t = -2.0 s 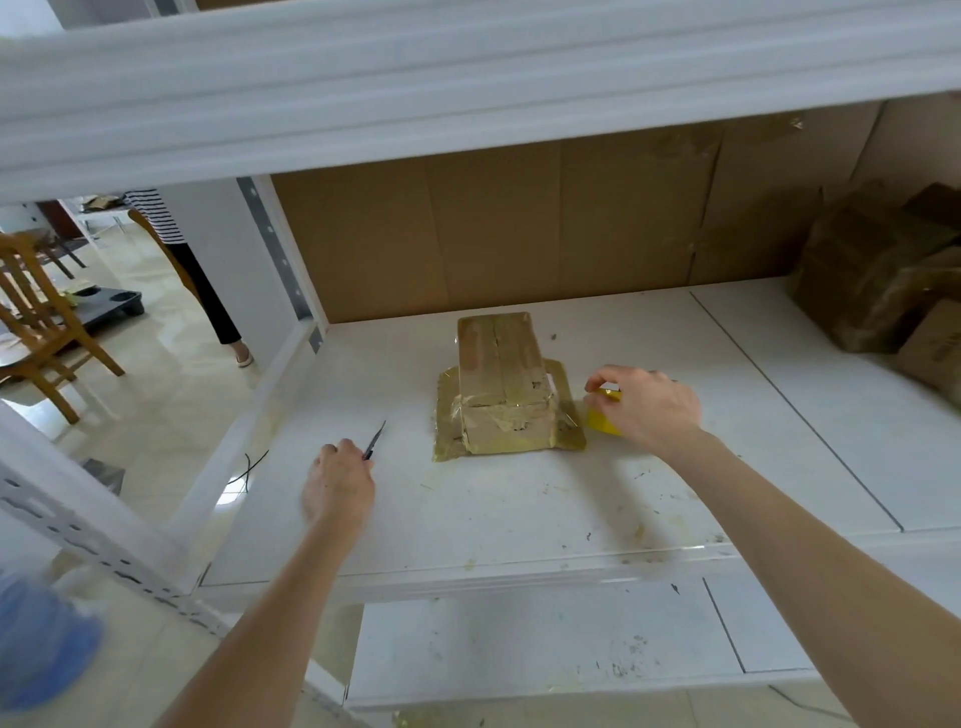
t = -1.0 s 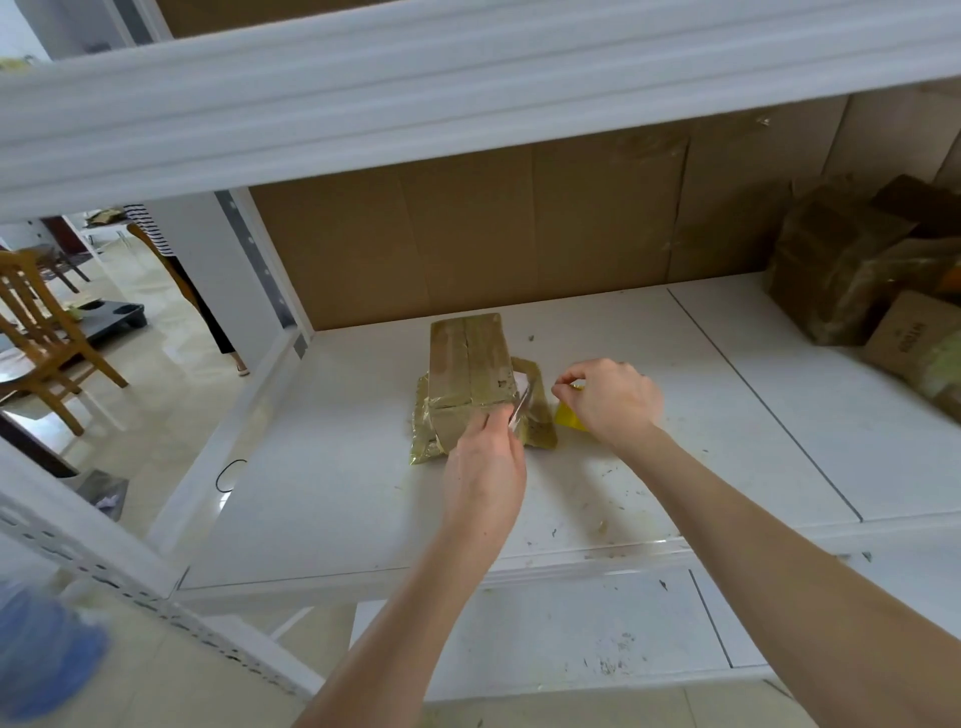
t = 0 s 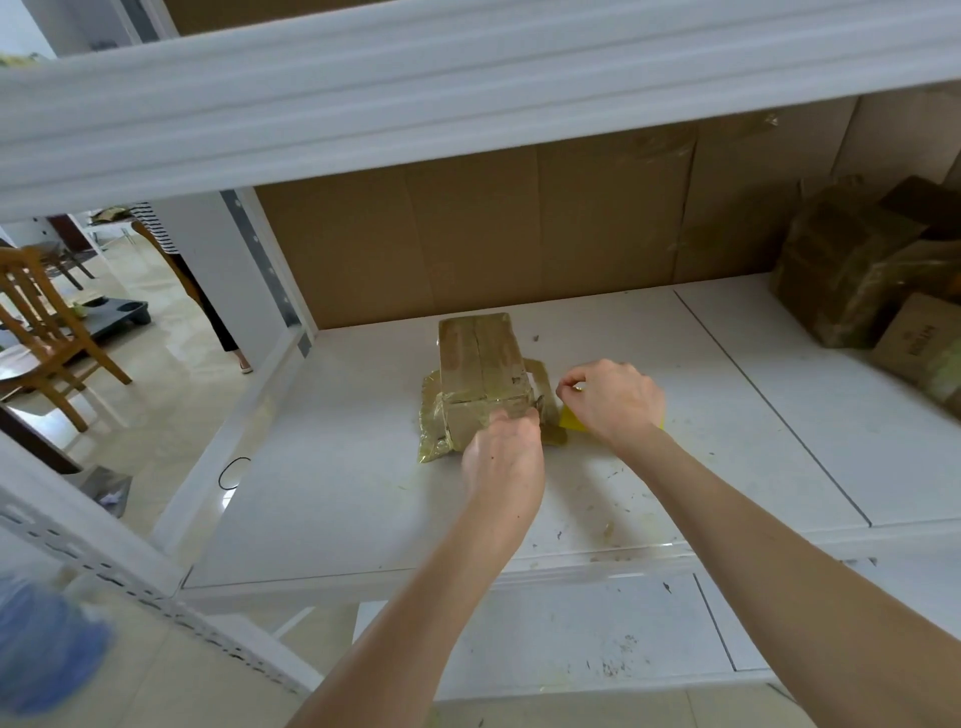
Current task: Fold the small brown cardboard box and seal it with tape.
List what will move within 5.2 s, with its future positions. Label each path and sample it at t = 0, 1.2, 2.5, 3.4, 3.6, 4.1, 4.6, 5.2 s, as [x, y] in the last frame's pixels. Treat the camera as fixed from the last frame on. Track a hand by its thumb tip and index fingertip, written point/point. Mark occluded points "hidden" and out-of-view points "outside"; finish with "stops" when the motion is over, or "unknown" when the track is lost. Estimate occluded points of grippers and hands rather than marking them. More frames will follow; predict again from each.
small brown cardboard box: [485, 381] [485, 381] [485, 381] [447, 381] [459, 377] [466, 380] [482, 408] [488, 409]
thin utility knife: [533, 404] [327, 429] [285, 511] stops
yellow tape roll: [574, 411] [589, 414] [541, 368] [352, 485] stops
left hand: [511, 436]/[526, 419] [323, 453]/[325, 450] [505, 352]/[496, 366] [396, 418]/[398, 396] [436, 408]/[415, 376] [454, 401]/[428, 380] [462, 414]/[460, 417] [438, 448]/[434, 422]
right hand: [571, 377]/[561, 386] [572, 354]/[569, 364] [520, 371]/[519, 334] [470, 396]/[472, 417] [513, 375]/[524, 355] [495, 411]/[506, 373] [505, 412]/[530, 416] [546, 436]/[529, 434]

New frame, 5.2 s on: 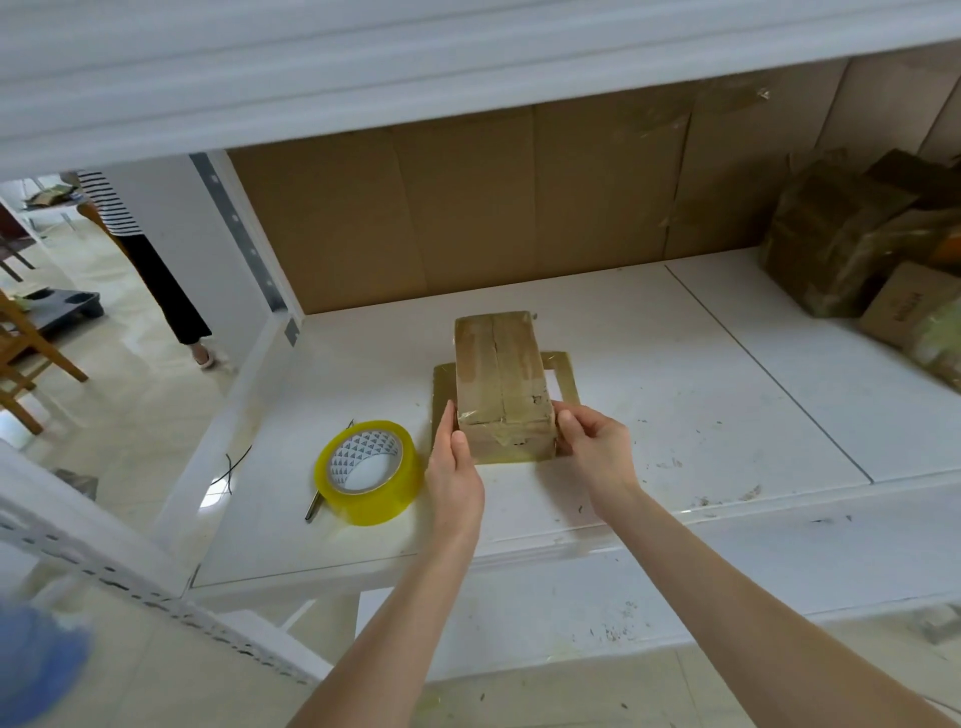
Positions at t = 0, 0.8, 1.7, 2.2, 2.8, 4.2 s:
small brown cardboard box: [503, 389] [508, 392] [510, 382] [512, 378] [530, 279] [546, 285]
left hand: [453, 430]/[446, 404] [456, 433]/[460, 410] [478, 398]/[463, 387] [466, 376]/[469, 412] [479, 314]/[487, 266] [522, 295]/[513, 287]
right hand: [562, 413]/[544, 412] [557, 433]/[553, 421] [526, 410]/[558, 391] [558, 387]/[557, 415] [608, 242]/[573, 280] [597, 290]/[583, 283]

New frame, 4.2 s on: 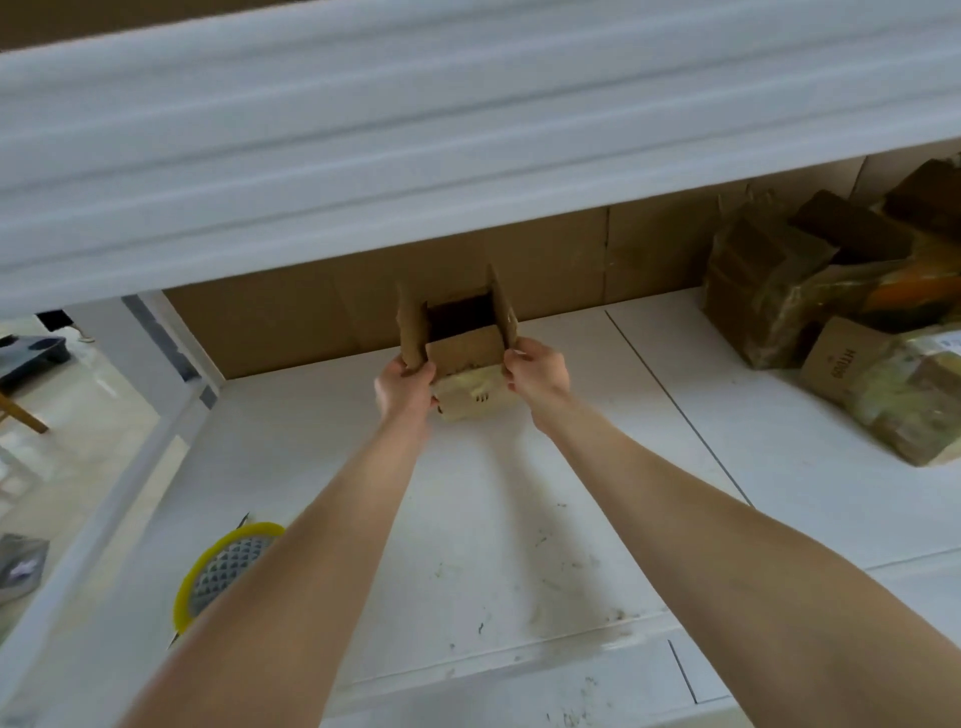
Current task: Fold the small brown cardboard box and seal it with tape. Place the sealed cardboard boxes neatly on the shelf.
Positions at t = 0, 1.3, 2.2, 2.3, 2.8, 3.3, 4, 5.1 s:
small brown cardboard box: [464, 348] [472, 366] stops
long cardboard box with white label: [889, 387] outside [855, 403] [830, 411] [750, 387] [551, 326] [532, 339] [532, 339]
left hand: [431, 365]/[425, 354] outside/[859, 340] [809, 410]/[782, 393] [789, 443]/[772, 420] [706, 448]/[660, 404] [550, 380]/[524, 351] [883, 235]/[754, 227] [842, 258]/[827, 224]
right hand: [510, 357]/[499, 348] outside [921, 399]/[900, 393] [895, 391]/[872, 379] [776, 487]/[773, 392] [596, 363]/[593, 331] [897, 233]/[910, 244] [870, 268]/[861, 270]

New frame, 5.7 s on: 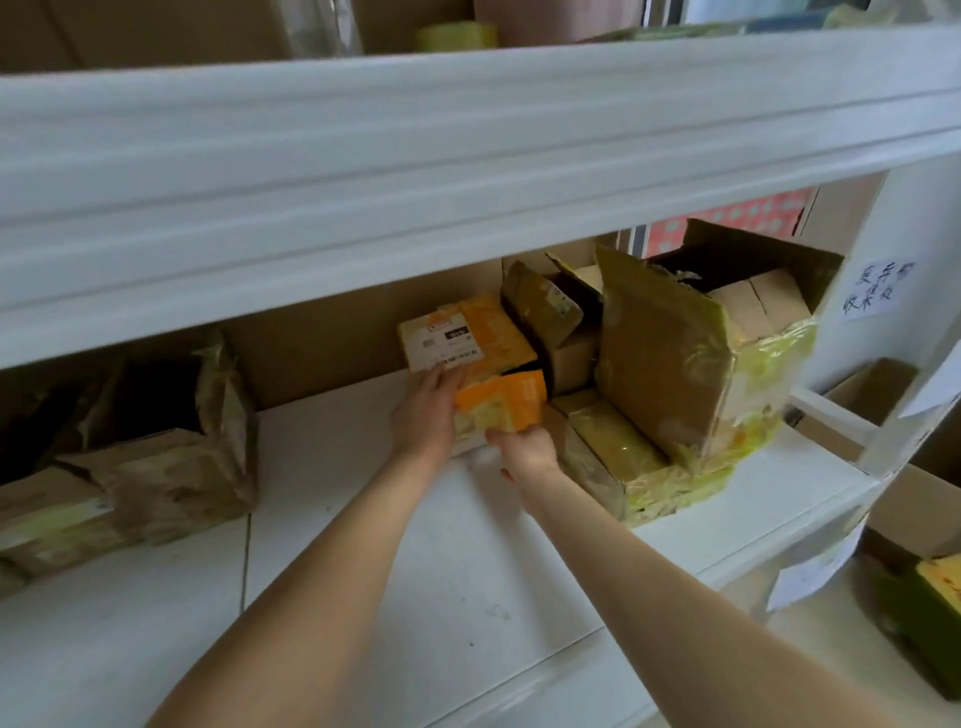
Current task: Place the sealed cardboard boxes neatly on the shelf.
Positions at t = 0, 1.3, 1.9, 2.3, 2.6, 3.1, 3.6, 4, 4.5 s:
orange and yellow box: [475, 369] [270, 427] stops
large taped cardboard box: [709, 345] [709, 345] [709, 345] [705, 356] [694, 363] [543, 401] [168, 565] outside outside
left hand: [450, 396]/[458, 357] [242, 496]/[231, 465] [454, 413]/[443, 401] [736, 303]/[613, 310] [746, 282]/[652, 326] [530, 423]/[568, 434] outside outside outside
right hand: [487, 430]/[499, 428] [297, 449]/[325, 424] [492, 386]/[503, 350] [815, 282]/[856, 292] [793, 290]/[765, 320] [668, 400]/[652, 431] [186, 561]/[192, 623] outside outside

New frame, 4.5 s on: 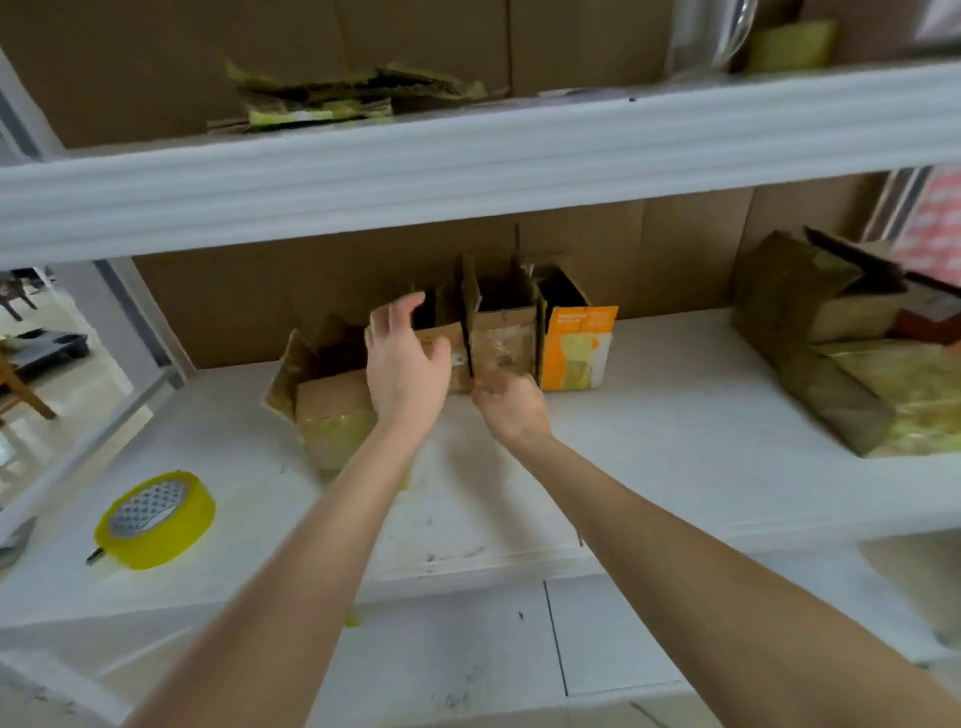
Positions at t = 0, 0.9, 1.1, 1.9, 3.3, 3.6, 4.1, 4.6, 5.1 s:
low box covered in yellowish tape: [878, 396] outside outside outside [497, 400] [453, 394] [444, 398] stops
brown box with yellow flap: [811, 297] [811, 297] [811, 297] [811, 297] [811, 297] [811, 297] [811, 297] [823, 312] [790, 312]
left hand: [432, 334]/[418, 294] [908, 391]/[841, 375] [911, 375]/[823, 368] [939, 417]/[899, 381] [484, 430]/[460, 405] [450, 437]/[426, 413] [639, 380]/[621, 357] [891, 307]/[784, 287] [788, 278]/[776, 299]
right hand: [479, 386]/[478, 380] outside outside outside [531, 420]/[533, 385] [490, 436]/[488, 391] [688, 376]/[692, 347] [908, 307]/[954, 283] [878, 279]/[860, 285]

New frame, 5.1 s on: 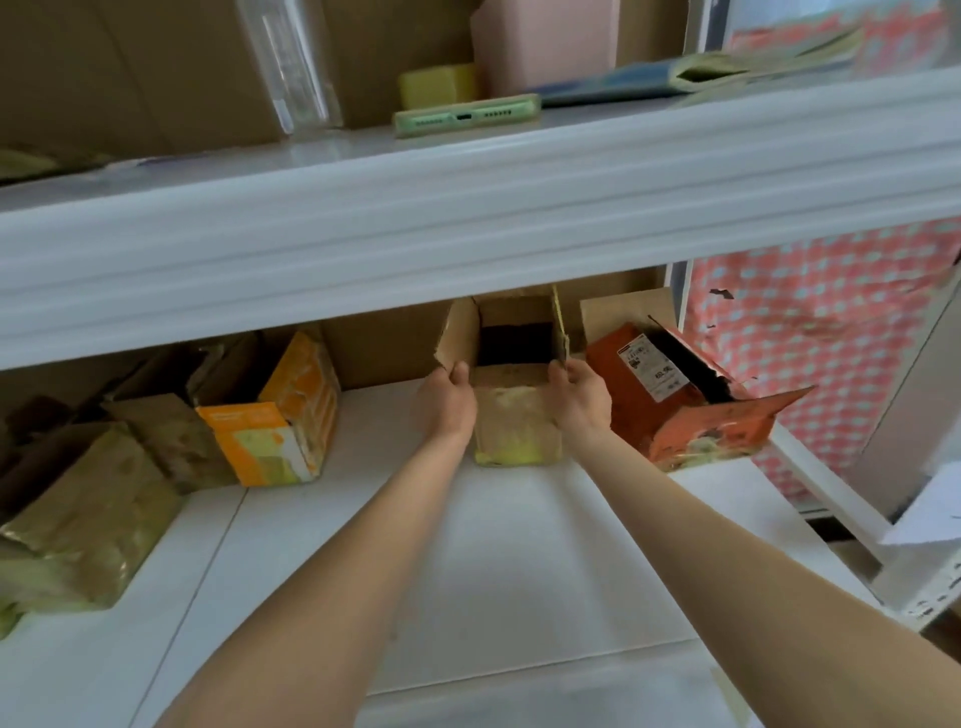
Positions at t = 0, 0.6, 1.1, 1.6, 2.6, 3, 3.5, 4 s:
brown box with yellow flap: [512, 384] [365, 380] stops
red-orange box with white label: [683, 393] [683, 393] [664, 384] [625, 415] [532, 432] [453, 491] [293, 501] [294, 521]
left hand: [456, 361]/[460, 381] [316, 398]/[299, 363] [644, 422]/[602, 359] [571, 429]/[588, 432] [431, 537]/[429, 503] [283, 511]/[308, 508] [94, 536]/[115, 537] [122, 558]/[139, 563]
right hand: [553, 359]/[553, 361] [400, 394]/[419, 379] [636, 448]/[631, 436] [773, 443]/[758, 456] [637, 428]/[659, 431] [578, 460]/[575, 463] [393, 480]/[397, 482] [312, 537]/[356, 516]

